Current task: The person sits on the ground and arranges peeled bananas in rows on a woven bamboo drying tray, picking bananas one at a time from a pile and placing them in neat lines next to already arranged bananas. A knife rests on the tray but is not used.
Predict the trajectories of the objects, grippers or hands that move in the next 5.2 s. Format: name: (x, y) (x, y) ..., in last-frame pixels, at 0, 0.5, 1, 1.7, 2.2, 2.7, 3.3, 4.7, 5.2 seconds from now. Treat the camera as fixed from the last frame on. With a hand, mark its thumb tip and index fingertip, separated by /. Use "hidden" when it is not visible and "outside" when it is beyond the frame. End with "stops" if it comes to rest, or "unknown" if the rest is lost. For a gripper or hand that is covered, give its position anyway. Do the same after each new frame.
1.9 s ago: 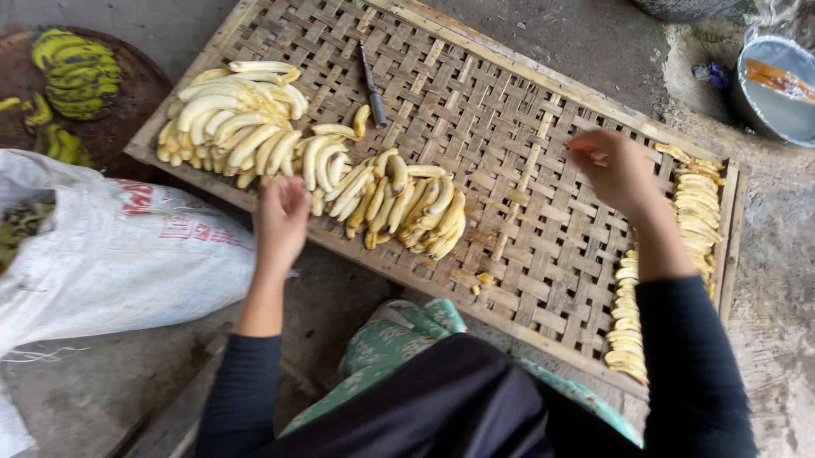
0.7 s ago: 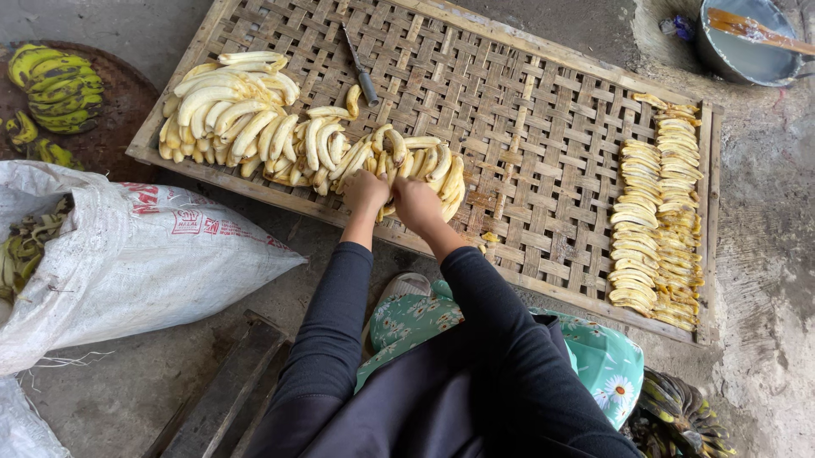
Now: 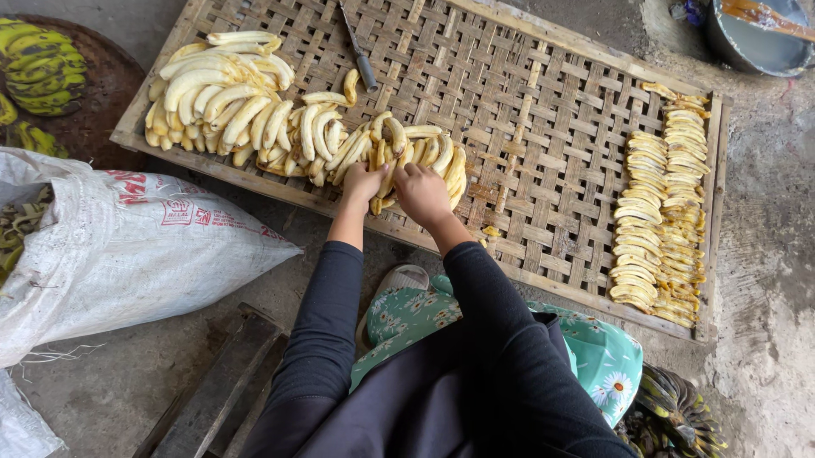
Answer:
handful of banana slices: hidden (406, 156) (449, 149) (474, 145) (439, 127) (425, 127) (458, 150) (473, 161) (619, 163)
short peeled banana piece: (350, 85) (350, 85) hidden hidden (372, 103) hidden hidden hidden hidden
small banana slice: hidden hidden hidden hidden hidden hidden hidden (367, 191) (471, 144)
left hand: (392, 156)/(389, 162) (379, 142)/(381, 144) (356, 82)/(347, 71) (361, 90)/(334, 74) (382, 83)/(375, 87) (415, 101)/(402, 88) (368, 174)/(354, 166) (370, 188)/(376, 187) (476, 156)/(481, 142)
right hand: (397, 182)/(401, 180) (391, 142)/(397, 139) (447, 120)/(438, 125) (470, 121)/(465, 126) (427, 109)/(431, 106) (409, 132)/(412, 113) (442, 138)/(448, 138) (461, 143)/(466, 147) (618, 152)/(618, 147)

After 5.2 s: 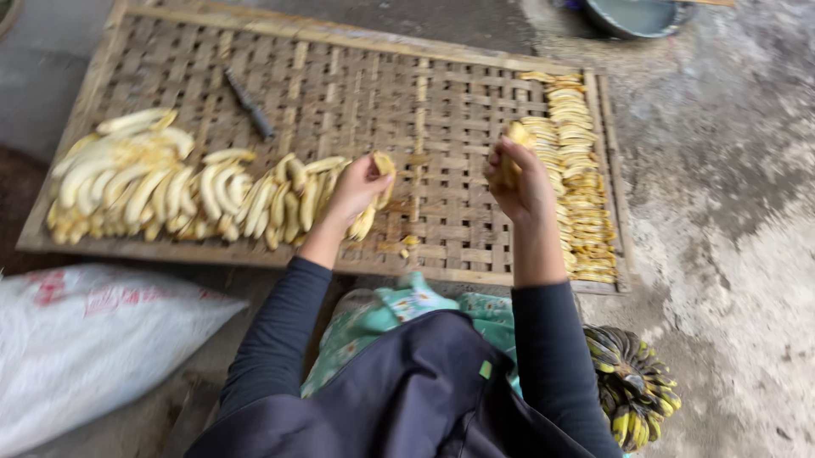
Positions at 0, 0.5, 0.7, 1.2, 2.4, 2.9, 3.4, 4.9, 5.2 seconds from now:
handful of banana slices: (512, 153) (595, 271) (594, 282) (565, 279) (562, 273) (566, 258) (512, 192) (479, 167) (470, 158)
small banana slice: (382, 165) (525, 140) (524, 145) (535, 160) (527, 147) (542, 128) (542, 128) hidden hidden
left hand: (393, 175)/(395, 161) (528, 112)/(531, 108) (520, 134)/(519, 124) (526, 179)/(540, 158) (505, 143)/(508, 146) (552, 215)/(566, 236) (523, 188)/(523, 190) (487, 163)/(487, 156) (479, 154)/(468, 144)
right hand: (507, 143)/(508, 138) (592, 262)/(598, 252) (590, 275)/(593, 262) (563, 272)/(562, 261) (554, 266)/(557, 256) (574, 258)/(570, 240) (523, 193)/(531, 184) (526, 141)/(520, 137) (486, 148)/(480, 148)

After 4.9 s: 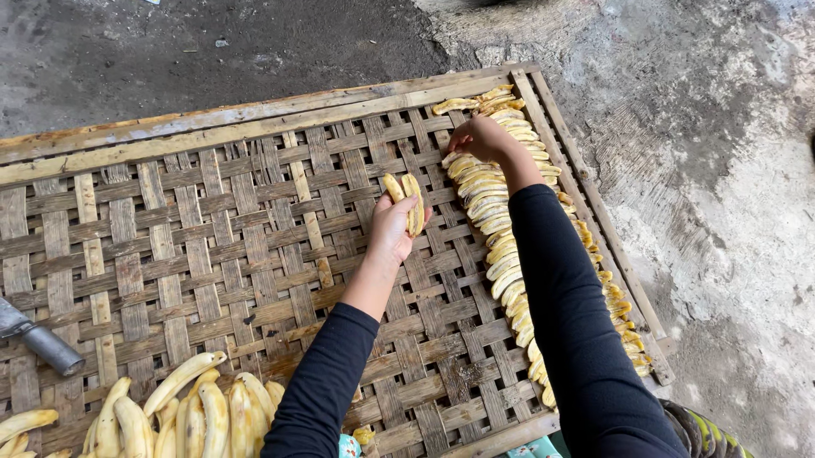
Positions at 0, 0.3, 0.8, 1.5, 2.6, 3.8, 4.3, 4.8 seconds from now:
handful of banana slices: (406, 200) (392, 195) (383, 206) (379, 187) (364, 194) hidden hidden hidden
left hand: (414, 195)/(411, 182) (401, 188)/(385, 178) (386, 189)/(370, 178) (370, 182)/(377, 168) (366, 176)/(367, 179) (274, 119)/(203, 93) (68, 371)/(41, 343) outside
right hand: (449, 150)/(441, 146) (406, 185)/(400, 183) (400, 193)/(399, 195) (459, 133)/(456, 130) (450, 123)/(449, 119) (462, 108)/(459, 101) (389, 154)/(381, 143) (176, 343)/(159, 333)

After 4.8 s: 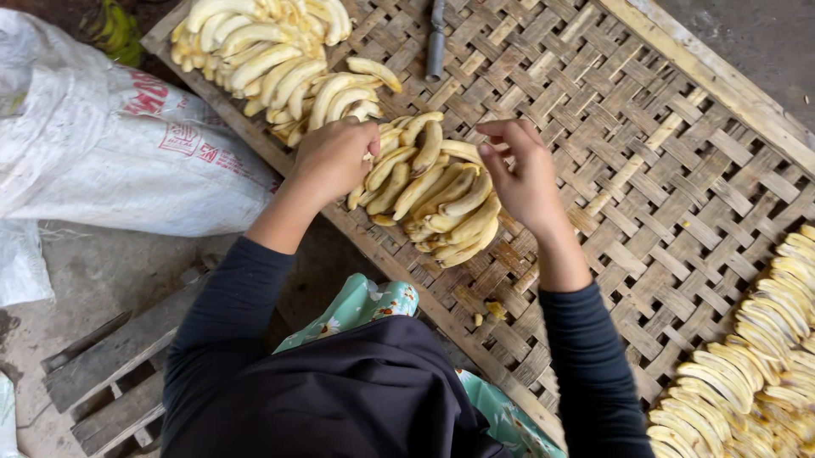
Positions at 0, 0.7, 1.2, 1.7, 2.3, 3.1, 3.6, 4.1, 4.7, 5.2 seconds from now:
small banana slice: hidden hidden (377, 170) (374, 189) (557, 206) outside outside outside stops
left hand: (362, 162)/(366, 149) (378, 202)/(362, 189) (388, 175)/(377, 176) (377, 201)/(370, 182) (531, 211)/(571, 185) (480, 182)/(498, 150) (492, 194)/(509, 163) (491, 145)/(518, 107) (371, 191)/(372, 193) (453, 212)/(460, 194)
right hand: (483, 145)/(482, 128) (468, 145)/(467, 135) (481, 153)/(480, 142) (475, 170)/(477, 159) (560, 194)/(549, 179) outside outside/(814, 240) (798, 336)/outside (698, 310)/(714, 290) (617, 242)/(622, 229)

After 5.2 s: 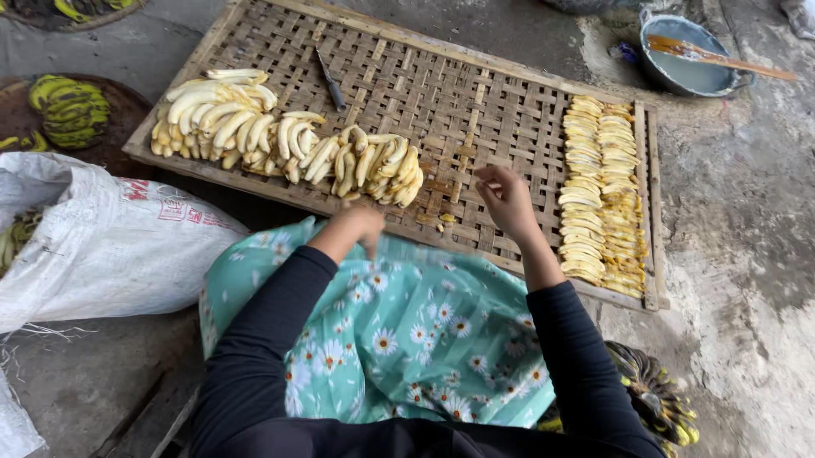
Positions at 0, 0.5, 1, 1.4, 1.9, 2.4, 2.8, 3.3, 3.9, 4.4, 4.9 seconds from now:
handful of sliced peeled bananas: hidden hidden hidden hidden hidden hidden hidden (466, 182) (538, 229) (516, 197) (481, 217)
long banana slice: hidden hidden hidden hidden hidden hidden hidden hidden hidden (561, 260) (542, 280)
left hand: (375, 225)/(374, 213) (466, 145)/(467, 130) (399, 112)/(399, 96) (423, 124)/(429, 117) (430, 135)/(435, 127) (439, 142)/(444, 136) (450, 145)/(454, 139) (478, 165)/(478, 190) (559, 219)/(565, 221) (536, 204)/(531, 199) (500, 219)/(497, 212)
right hand: (481, 183)/(480, 175) (431, 177)/(431, 174) (408, 188)/(436, 176) (415, 193)/(437, 191) (414, 198)/(434, 180) (427, 175)/(437, 171) (431, 173)/(441, 177) (460, 190)/(467, 174) (541, 230)/(555, 225) (563, 261)/(564, 263) (542, 281)/(543, 273)

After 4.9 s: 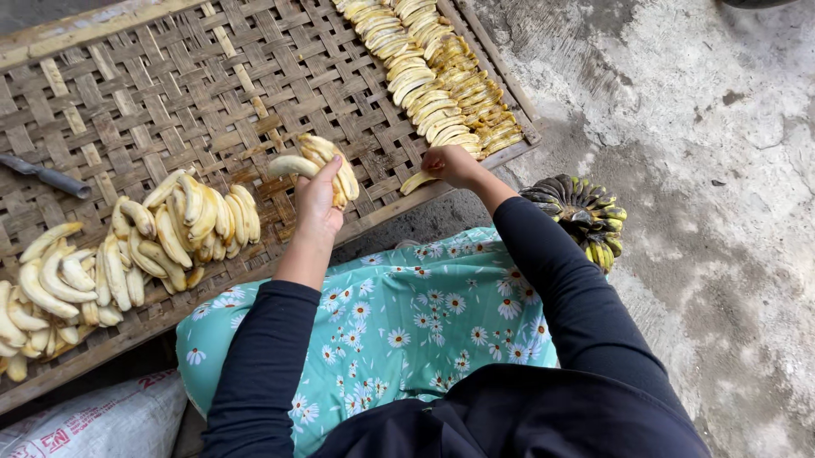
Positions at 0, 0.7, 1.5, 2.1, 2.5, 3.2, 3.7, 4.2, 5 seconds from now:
handful of sliced peeled bananas: (321, 167) (338, 176) (345, 180) (348, 165) (328, 168) (320, 165) (309, 158) (337, 147) (347, 162)
long banana slice: hidden hidden (373, 148) (411, 172) stops
long banana slice: hidden hidden hidden hidden (374, 168) (406, 163) stops
long banana slice: hidden hidden hidden hidden hidden hidden (365, 140) (408, 150) (399, 155)
left hand: (337, 155)/(331, 149) (352, 168)/(346, 159) (366, 162)/(366, 163) (373, 163)/(370, 153) (353, 161)/(343, 164) (328, 148)/(332, 150) (338, 143)/(324, 133) (332, 146)/(337, 124) (350, 152)/(347, 153)
right hand: (422, 172)/(417, 164) (436, 176)/(416, 169) (383, 166)/(374, 157) (396, 156)/(396, 152) (375, 154)/(378, 151) (390, 142)/(399, 141) (376, 134)/(369, 133) (414, 139)/(411, 133) (366, 134)/(366, 129)

